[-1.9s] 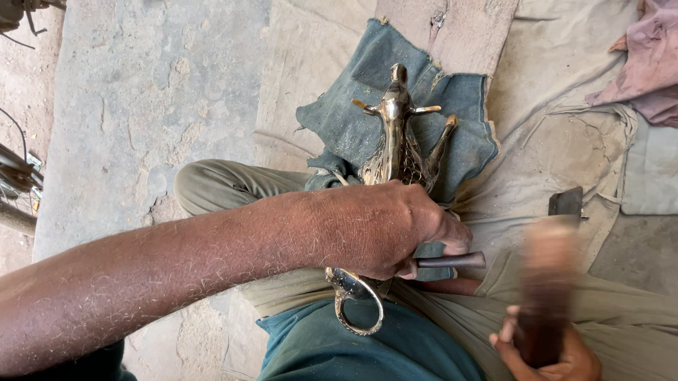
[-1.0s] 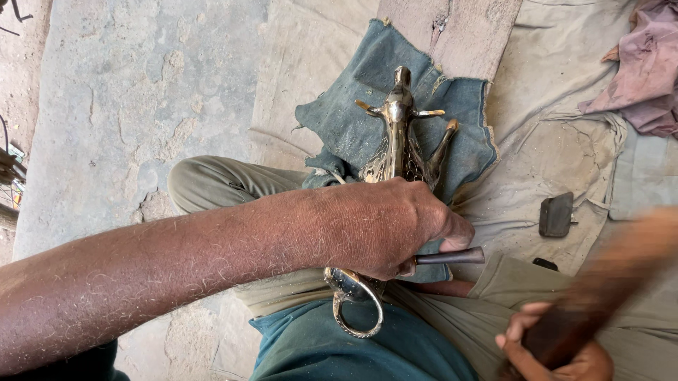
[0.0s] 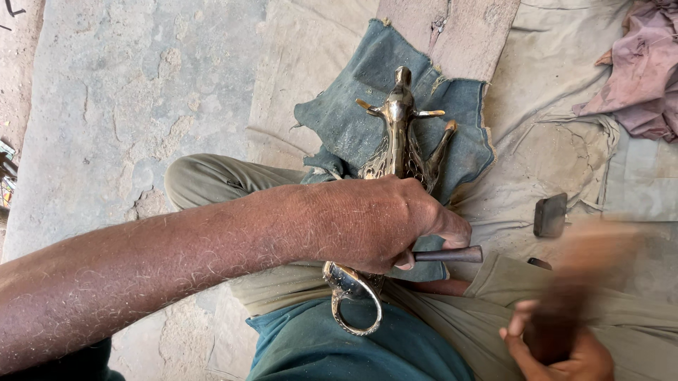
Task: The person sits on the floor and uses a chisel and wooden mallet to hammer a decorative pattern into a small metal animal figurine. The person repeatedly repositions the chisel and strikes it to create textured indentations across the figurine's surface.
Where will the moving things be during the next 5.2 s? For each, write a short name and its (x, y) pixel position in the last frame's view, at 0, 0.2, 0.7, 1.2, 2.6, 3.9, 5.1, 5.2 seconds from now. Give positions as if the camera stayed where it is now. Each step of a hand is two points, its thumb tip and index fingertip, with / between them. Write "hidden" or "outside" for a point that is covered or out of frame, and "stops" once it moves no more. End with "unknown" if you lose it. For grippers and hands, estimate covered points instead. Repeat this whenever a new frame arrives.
brass bull figurine: (392, 169) (392, 169) (392, 169) (406, 191) (386, 178) stops
small steel chisel: (447, 255) (445, 245) (406, 203) hidden (363, 119) (331, 98) (347, 145) (348, 146)
wooden mallet stick: (572, 291) (599, 332) (473, 249) (477, 264) hidden outside outside (483, 7)
thin white rope: (339, 177) (339, 177) (339, 177) (339, 177) (374, 168) stops
left hand: (410, 276)/(460, 252) (406, 271)/(442, 242) (393, 250)/(415, 211) (414, 312)/(436, 303) (357, 134)/(370, 115) (348, 96)/(353, 74) (348, 171)/(345, 133) (348, 170)/(345, 136)
right hand: (513, 333)/(529, 312) (534, 348)/(540, 320) (470, 305)/(496, 257) (479, 257)/(497, 221) unknown

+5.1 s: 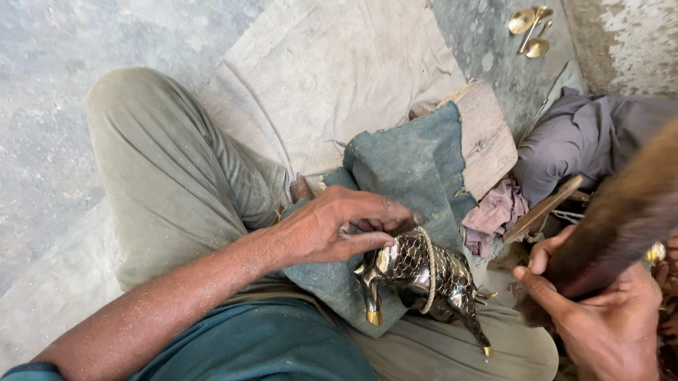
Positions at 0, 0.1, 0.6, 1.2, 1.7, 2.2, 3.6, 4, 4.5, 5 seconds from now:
small steel chisel: (405, 223) (402, 222) (404, 219) (398, 225) (398, 222) (399, 224) (378, 250) (393, 249) (379, 254) (389, 251)
wooden mallet stick: (612, 228) (553, 211) (548, 198) (492, 241) (501, 230) (537, 227) (485, 271) (525, 262) (480, 276) (555, 291)
left hand: (391, 245)/(411, 213) (390, 243)/(403, 212) (393, 243)/(412, 207) (390, 244)/(407, 213) (387, 247)/(407, 209) (386, 253)/(397, 222) (382, 267)/(398, 237) (383, 270)/(398, 245) (380, 272)/(391, 249) (378, 272)/(393, 244)
right hand: (523, 271)/(547, 248) (528, 266)/(550, 244) (549, 266)/(558, 221) (544, 294)/(549, 245) (556, 296)/(561, 241) (556, 294)/(563, 251) (548, 316)/(549, 270) (558, 319)/(567, 276) (547, 316)/(547, 268) (541, 316)/(565, 287)

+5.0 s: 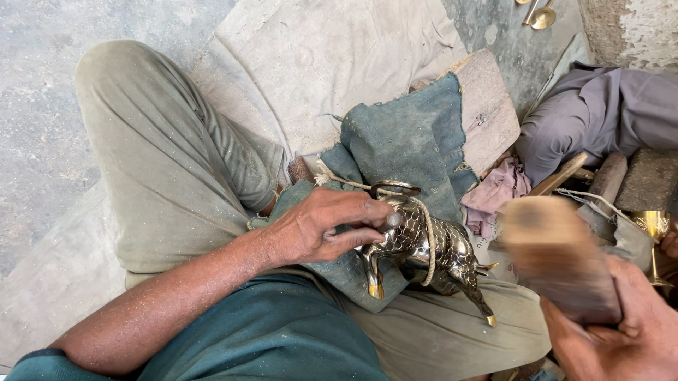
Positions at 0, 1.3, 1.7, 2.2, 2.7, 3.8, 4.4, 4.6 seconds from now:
brass bull figurine: (424, 241) (424, 241) (424, 241) (424, 241) (414, 250) (415, 271) stops
small steel chisel: (389, 222) (348, 150) (348, 185) (354, 170) (362, 192) (333, 189) (441, 211) (449, 221)
wooden mallet stick: (557, 259) (558, 238) (461, 266) (462, 277) (453, 250) (466, 318) (540, 299) (560, 303)
thin white rope: (431, 239) (431, 239) (421, 246) (418, 226) (433, 279) (320, 260) stops
left hand: (378, 244)/(393, 215) (352, 180)/(359, 159) (353, 198)/(391, 184) (371, 166)/(395, 161) (376, 208)/(383, 198) (346, 194)/(370, 182) (425, 226)/(446, 212) (423, 236)/(458, 216)
right hand: (542, 285)/(567, 255) (500, 288)/(515, 262) (427, 303)/(447, 286) (423, 300)/(443, 281) (425, 303)/(458, 279) (429, 346)/(424, 319) (460, 338)/(482, 312) (470, 334)/(498, 321)

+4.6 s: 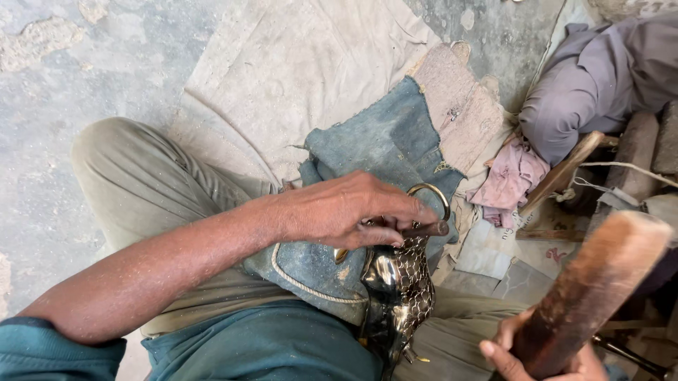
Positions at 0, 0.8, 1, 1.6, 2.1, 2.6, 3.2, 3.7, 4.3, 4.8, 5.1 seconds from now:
small steel chisel: (424, 230) (423, 240) (422, 239) (418, 231) (411, 231) (411, 227) (409, 227) (409, 222) (412, 206) (405, 195) (398, 195)
wooden mallet stick: (585, 296) (595, 290) (623, 292) (646, 333) (571, 276) (584, 270) (511, 266) (557, 250) (497, 234) (523, 191) (604, 187)
left hand: (400, 249)/(433, 223) (402, 249)/(436, 230) (403, 247)/(438, 231) (398, 242)/(435, 217) (393, 241)/(426, 218) (390, 238)/(424, 214) (390, 239)/(422, 218) (389, 237)/(422, 214) (390, 224)/(426, 196) (376, 216)/(409, 189) (374, 221)/(399, 189)
right hand: (489, 341)/(519, 323) (530, 332)/(546, 315) (532, 335)/(547, 307) (553, 332)/(571, 349) (534, 316)/(557, 299) (524, 314)/(552, 287) (534, 325)/(550, 297) (522, 313)/(541, 291) (506, 294)/(522, 263) (505, 266)/(528, 245) (516, 252)/(526, 226)

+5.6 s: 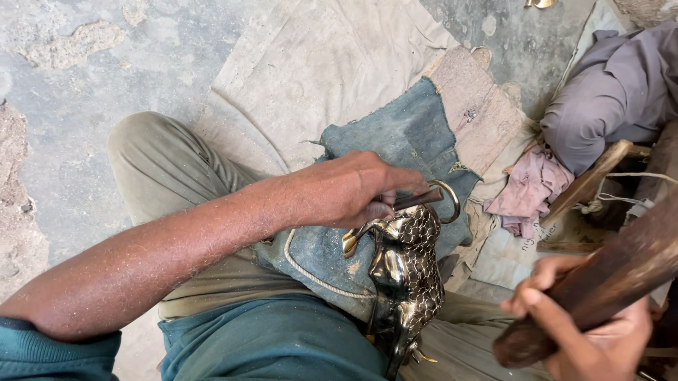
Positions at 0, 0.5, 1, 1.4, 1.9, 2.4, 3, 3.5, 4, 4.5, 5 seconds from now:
small steel chisel: (417, 199) (412, 200) (404, 209) (399, 186) (402, 196) (403, 203) (399, 197) (393, 203) (390, 203) (390, 213) (430, 231)
wooden mallet stick: (604, 280) (563, 246) (511, 242) (614, 273) (603, 174) (498, 241) (498, 215) (495, 232) (495, 216) (513, 244) (579, 253)
left hand: (390, 218)/(432, 189) (387, 221)/(424, 195) (385, 226)/(424, 201) (383, 210)/(406, 182) (382, 219)/(407, 186) (381, 222)/(413, 184) (376, 222)/(402, 188) (374, 227)/(402, 194) (364, 228)/(391, 192) (369, 234)/(396, 206) (407, 243)/(437, 219)
right hand: (528, 297)/(562, 270) (495, 307)/(520, 285) (499, 311)/(524, 269) (529, 281)/(567, 252) (543, 245)/(550, 224) (520, 287)/(544, 247) (523, 265)/(535, 215) (528, 273)/(544, 230) (521, 270)/(530, 220) (534, 282)/(555, 250) (536, 324)/(560, 288)

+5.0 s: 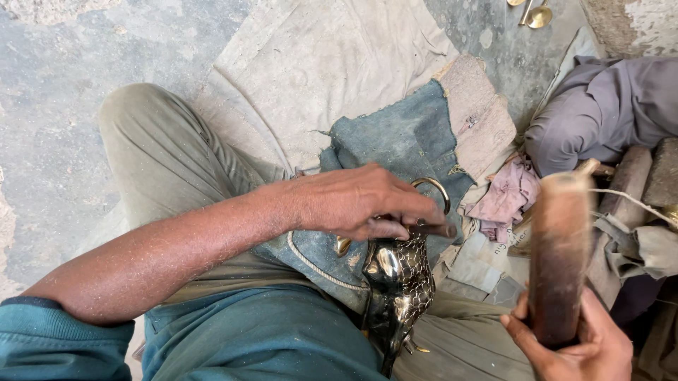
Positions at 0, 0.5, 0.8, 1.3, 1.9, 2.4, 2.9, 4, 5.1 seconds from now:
small steel chisel: (432, 230) (431, 229) (424, 227) (419, 213) (409, 208) (407, 206) (406, 202) (403, 209) hidden
wooden mallet stick: (558, 259) (517, 268) (543, 264) (613, 245) (569, 229) (648, 217) (620, 214) (496, 236) (451, 251)
left hand: (409, 240)/(439, 219) (408, 240)/(447, 219) (406, 238)/(440, 219) (399, 228)/(425, 204) (392, 225)/(422, 195) (391, 224)/(423, 192) (387, 221)/(418, 192) (384, 222)/(420, 202) (381, 336)/(391, 329)
right hand: (514, 322)/(539, 290) (535, 308)/(548, 277) (544, 305)/(558, 272) (552, 293)/(563, 259) (552, 286)/(574, 247) (564, 269)/(589, 235) (551, 263)/(579, 222) (541, 284)/(565, 250) (430, 299)/(435, 271)

